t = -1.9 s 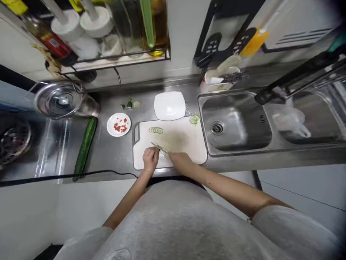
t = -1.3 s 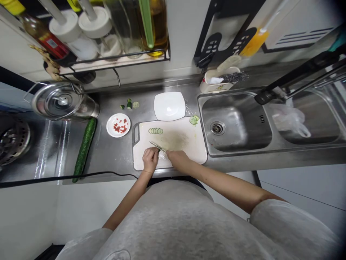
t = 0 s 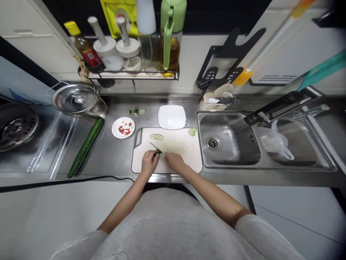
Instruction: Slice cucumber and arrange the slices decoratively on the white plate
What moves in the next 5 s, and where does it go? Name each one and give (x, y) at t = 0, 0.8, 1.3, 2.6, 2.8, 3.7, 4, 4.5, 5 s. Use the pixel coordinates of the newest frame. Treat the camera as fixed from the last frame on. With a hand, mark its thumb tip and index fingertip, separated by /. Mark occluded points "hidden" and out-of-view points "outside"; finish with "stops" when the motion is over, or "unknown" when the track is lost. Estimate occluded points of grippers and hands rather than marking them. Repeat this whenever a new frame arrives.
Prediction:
kitchen knife: (160, 151) (178, 155) (177, 154) (183, 157) (184, 155) (172, 161) (170, 162) (170, 161) (168, 160)
dark green cucumber stub: (155, 153) (138, 138) stops
left hand: (158, 154)/(158, 152) (141, 138)/(138, 135) (139, 139)/(137, 136) (156, 153)/(155, 153) (159, 152)/(159, 153) (153, 154)/(154, 152) (157, 152)/(158, 150) stops
right hand: (167, 157)/(166, 157) (185, 160)/(183, 159) (185, 159)/(183, 156) (190, 163)/(189, 159) (189, 162)/(189, 160) (180, 169)/(178, 167) (180, 169)/(177, 167) (180, 169)/(175, 166) (179, 170)/(174, 166)

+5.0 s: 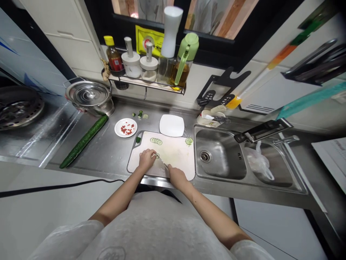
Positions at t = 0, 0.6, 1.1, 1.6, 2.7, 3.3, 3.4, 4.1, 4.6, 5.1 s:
kitchen knife: (164, 163) (168, 168) (176, 167) (180, 163) (180, 162) (177, 163) (177, 162) (172, 162) stops
thin cucumber slice: (157, 156) (158, 156) (159, 156) (143, 153) (141, 154) stops
thin cucumber slice: (160, 142) (160, 142) (160, 142) (160, 142) (161, 142) (160, 144) (160, 147) (157, 156) stops
left hand: (155, 156)/(156, 154) (156, 155)/(156, 154) (156, 155)/(158, 154) (140, 153)/(143, 151) (161, 143)/(161, 140) (158, 144)/(159, 144) (157, 147)/(159, 147) (155, 155)/(157, 154) stops
right hand: (174, 174)/(169, 170) (178, 179)/(173, 173) (181, 173)/(179, 168) (183, 169)/(183, 164) (183, 168)/(182, 164) (181, 169)/(181, 165) (180, 169)/(180, 165) (176, 170)/(176, 167) stops

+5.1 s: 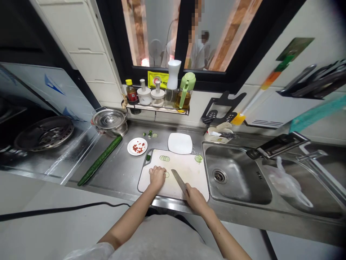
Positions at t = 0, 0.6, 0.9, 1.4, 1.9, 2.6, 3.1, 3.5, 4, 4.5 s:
kitchen knife: (181, 182) (175, 183) (175, 184) (173, 184) (173, 182) (179, 190) (187, 186) (185, 185) (186, 184) (190, 184)
thin cucumber slice: (167, 175) (166, 174) (165, 174) (166, 175) (166, 175) (166, 175) (167, 180) (149, 169) stops
left hand: (164, 173)/(166, 172) (162, 172)/(164, 171) (163, 172)/(163, 170) (163, 172)/(163, 170) (163, 172)/(163, 171) (165, 174)/(165, 173) (164, 178)/(165, 178) (150, 171)/(150, 170) (152, 169)/(152, 169) (167, 159)/(167, 156)
right hand: (187, 191)/(186, 190) (184, 193)/(181, 190) (183, 193)/(181, 190) (183, 195)/(179, 191) (182, 195)/(177, 190) (187, 202)/(185, 199) (193, 196)/(192, 193) (191, 194)/(190, 191) (191, 192)/(190, 190) (195, 193)/(194, 191)

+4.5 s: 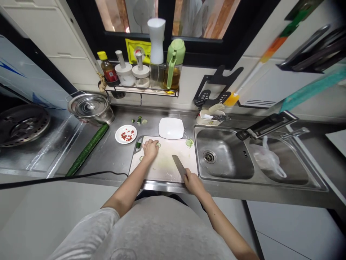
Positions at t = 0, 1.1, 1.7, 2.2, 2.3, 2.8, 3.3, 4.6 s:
kitchen knife: (181, 168) (169, 170) (165, 168) (164, 167) (163, 167) (166, 169) (173, 174) (177, 169)
thin cucumber slice: (158, 145) (157, 160) (156, 158) (157, 160) (157, 160) (157, 160) (158, 162) (142, 158)
left hand: (157, 145)/(158, 142) (153, 158)/(155, 157) (154, 158)/(156, 157) (154, 158)/(156, 158) (154, 158)/(156, 157) (154, 158)/(156, 158) (156, 160)/(158, 160) (141, 155)/(142, 153)
right hand: (185, 175)/(185, 173) (177, 178)/(175, 175) (174, 177)/(171, 174) (173, 177)/(169, 174) (174, 177)/(169, 173) (176, 181)/(172, 176) (180, 182)/(179, 179) (181, 175)/(181, 173)

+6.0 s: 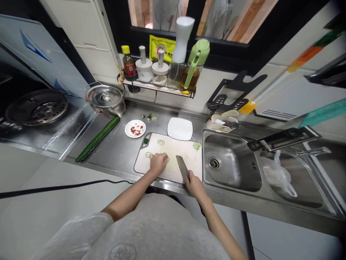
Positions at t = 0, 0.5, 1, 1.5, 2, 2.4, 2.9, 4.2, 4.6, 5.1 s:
kitchen knife: (183, 169) (183, 169) (183, 169) (183, 169) (183, 169) (183, 168) (181, 169) (170, 170) (170, 169) (172, 172)
left hand: (166, 158)/(167, 159) (164, 158)/(165, 158) (148, 156)/(148, 155) (147, 155)/(147, 155) (145, 155)/(146, 152) (146, 155)/(146, 152) (164, 160)/(164, 156) (161, 159)/(162, 158) stops
right hand: (187, 177)/(187, 175) (187, 177)/(187, 175) (186, 177)/(187, 175) (186, 177)/(187, 176) (186, 177)/(186, 176) (186, 176)/(186, 175) (185, 177)/(185, 176) (178, 180)/(174, 176) (177, 179)/(173, 175) (179, 183)/(176, 179)

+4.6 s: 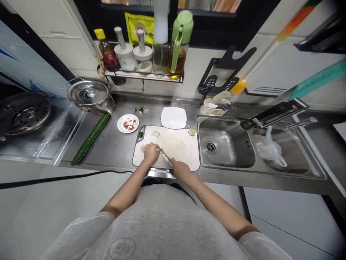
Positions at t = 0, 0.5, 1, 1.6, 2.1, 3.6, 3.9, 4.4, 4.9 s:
kitchen knife: (168, 158) (170, 160) (176, 162) (177, 158) (177, 157) (178, 156) (171, 156) (167, 156) (165, 155)
thin cucumber slice: (161, 151) (161, 151) (161, 151) (144, 148) stops
thin cucumber slice: (157, 134) (157, 134) (157, 134) (157, 134) (157, 134) (160, 144) (160, 148) stops
left hand: (158, 150)/(159, 149) (159, 151)/(159, 148) (160, 151)/(161, 149) (140, 147)/(142, 146) (140, 147)/(142, 146) (158, 143)/(158, 142) (155, 147)/(157, 146) stops
right hand: (176, 167)/(172, 163) (178, 170)/(175, 167) (182, 171)/(180, 168) (182, 166)/(181, 163) (182, 164)/(181, 162) (183, 164)/(182, 162) (176, 164)/(176, 162) (173, 164)/(171, 161) (174, 165)/(171, 161)

